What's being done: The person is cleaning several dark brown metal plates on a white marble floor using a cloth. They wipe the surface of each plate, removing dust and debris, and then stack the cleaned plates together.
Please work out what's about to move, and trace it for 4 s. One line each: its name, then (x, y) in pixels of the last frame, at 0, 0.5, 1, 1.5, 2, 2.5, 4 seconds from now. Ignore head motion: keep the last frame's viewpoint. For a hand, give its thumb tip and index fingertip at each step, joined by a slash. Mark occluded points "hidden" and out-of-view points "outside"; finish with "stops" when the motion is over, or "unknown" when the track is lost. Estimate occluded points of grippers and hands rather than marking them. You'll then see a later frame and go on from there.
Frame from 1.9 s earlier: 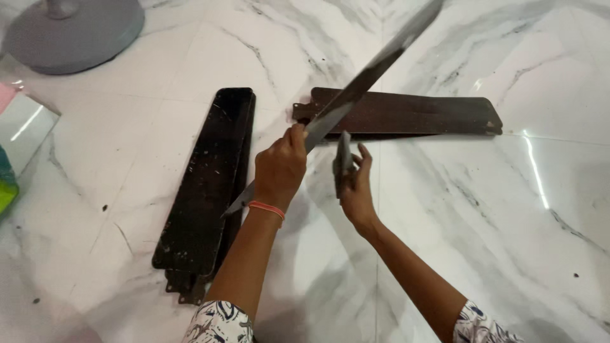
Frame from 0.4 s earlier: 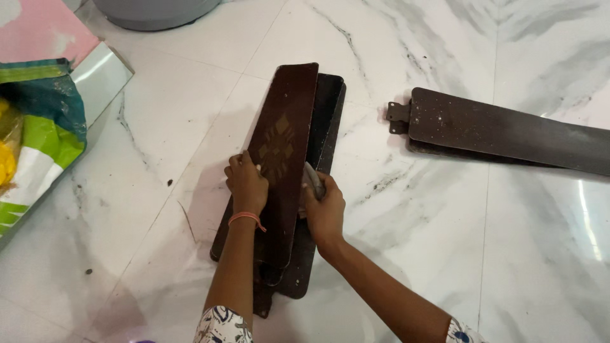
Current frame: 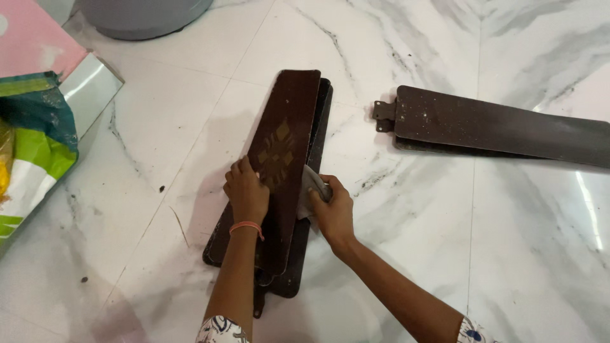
white-speckled dark brown fan blade: (510, 131) (510, 131) (504, 129) (520, 191) (518, 236) (496, 233) (496, 233)
gray cleaning cloth: (314, 189) (436, 149) (531, 180) (597, 184) (562, 227) (549, 236) outside
left hand: (259, 181)/(245, 157) (380, 156)/(372, 136) (404, 134)/(405, 138) (411, 201)/(404, 202) (422, 237)/(425, 256) (518, 281)/(485, 221) (493, 271)/(469, 233)
right hand: (313, 190)/(315, 180) (437, 151)/(448, 139) (536, 184)/(545, 174) (587, 201)/(607, 181) (522, 233)/(541, 206) (534, 262)/(527, 230) (596, 270)/(607, 230)

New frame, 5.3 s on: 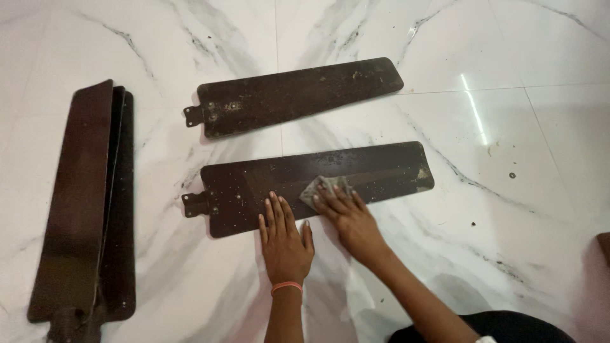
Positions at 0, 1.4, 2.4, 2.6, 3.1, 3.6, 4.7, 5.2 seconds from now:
gray cleaning cloth: (325, 194) (355, 174) (342, 166) (311, 184) (387, 159) (311, 187) stops
right hand: (340, 214)/(313, 194) (343, 194)/(340, 171) (352, 196)/(327, 166) (323, 213)/(299, 190) (377, 181)/(377, 152) (364, 178)/(373, 151) (335, 192)/(363, 164) (342, 188)/(361, 162)

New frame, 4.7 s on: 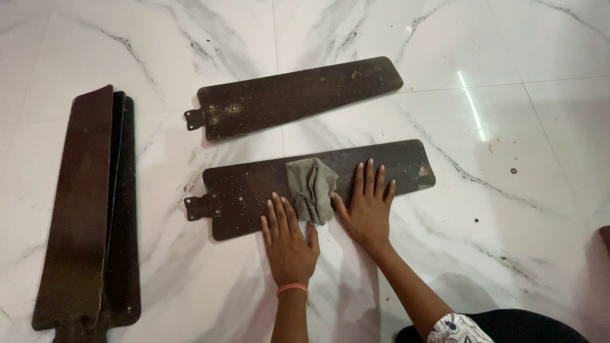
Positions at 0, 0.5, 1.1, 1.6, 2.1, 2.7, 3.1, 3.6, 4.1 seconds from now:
gray cleaning cloth: (311, 190) (311, 190) (311, 190) (309, 181) (240, 196) (239, 184) (293, 193) (244, 183) (244, 186)
left hand: (309, 223)/(281, 198) (309, 224)/(281, 198) (302, 224)/(281, 198) (330, 190)/(316, 162) (265, 201)/(242, 181) (260, 194)/(243, 169) (307, 206)/(295, 177) (258, 206)/(230, 181) (247, 234)/(222, 212)
right hand: (336, 193)/(363, 164) (343, 189)/(362, 163) (340, 192)/(348, 163) stops

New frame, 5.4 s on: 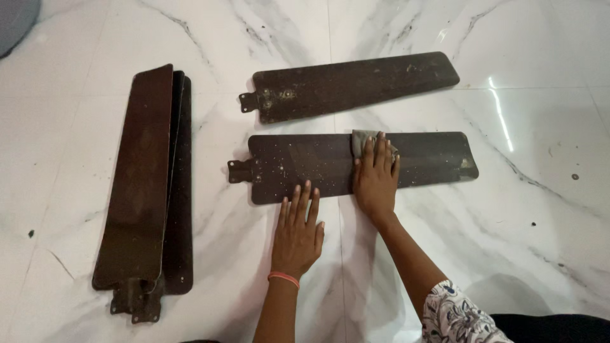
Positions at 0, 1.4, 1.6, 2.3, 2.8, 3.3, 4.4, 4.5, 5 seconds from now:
gray cleaning cloth: (374, 151) (385, 157) (356, 154) (357, 178) (361, 179) (413, 160) (340, 152) (322, 164) (353, 146)
left hand: (323, 223)/(313, 189) (352, 203)/(334, 179) (353, 203)/(334, 179) (353, 204)/(334, 179) (350, 202)/(332, 178) (428, 172)/(412, 142) (351, 174)/(348, 133) (339, 181)/(326, 145) (360, 168)/(363, 129)
right hand: (359, 162)/(371, 140) (375, 174)/(392, 149) (355, 173)/(357, 144) (368, 179)/(371, 149) (429, 178)/(455, 153) (436, 177)/(455, 154) (438, 178)/(455, 155) stops

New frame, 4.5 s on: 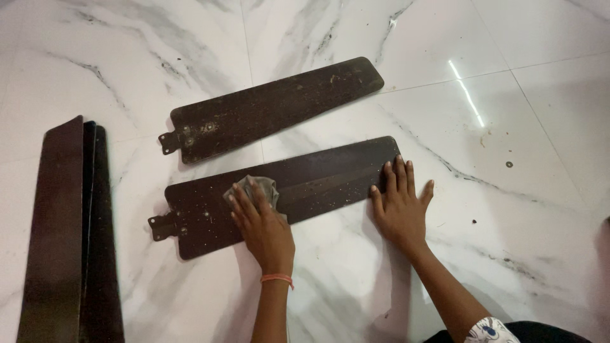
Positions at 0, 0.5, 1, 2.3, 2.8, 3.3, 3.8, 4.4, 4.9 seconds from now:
white-speckled dark brown fan blade: (285, 191) (285, 191) (308, 197) (242, 213) stops
gray cleaning cloth: (252, 197) (285, 171) (230, 204) (192, 213) (241, 191) (270, 192) (264, 191) (264, 189) (355, 157)
left hand: (276, 210)/(250, 178) (297, 192)/(290, 153) (252, 214)/(233, 187) (216, 217)/(188, 197) (256, 209)/(244, 178) (282, 205)/(280, 177) (273, 210)/(256, 184) (285, 239)/(248, 217) (277, 236)/(253, 216)
right hand: (376, 189)/(391, 163) (379, 189)/(392, 165) (372, 196)/(381, 168) (284, 229)/(287, 196) (286, 228)/(293, 193) (285, 229)/(292, 195) (287, 231)/(291, 196) (254, 213)/(261, 178) (342, 168)/(349, 144)

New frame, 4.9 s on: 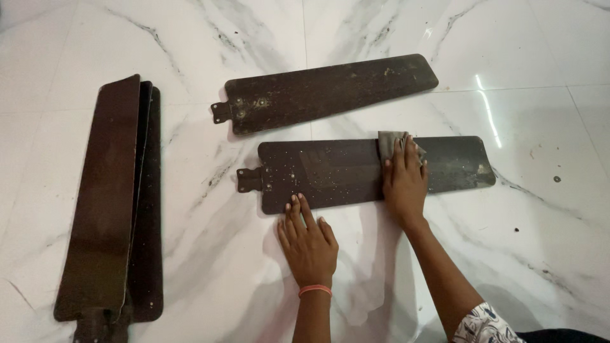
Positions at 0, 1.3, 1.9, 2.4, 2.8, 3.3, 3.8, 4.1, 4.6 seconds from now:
gray cleaning cloth: (400, 152) (328, 176) (425, 161) (359, 155) (408, 159) (352, 144) (362, 166) (335, 168) (344, 190)
left hand: (319, 218)/(297, 195) (326, 219)/(309, 193) stops
right hand: (386, 161)/(396, 139) (327, 193)/(322, 165) (414, 178)/(432, 150) (370, 171)/(354, 144) (399, 175)/(412, 149) (361, 165)/(351, 133) (362, 184)/(362, 155) (342, 185)/(336, 157) (356, 211)/(350, 181)

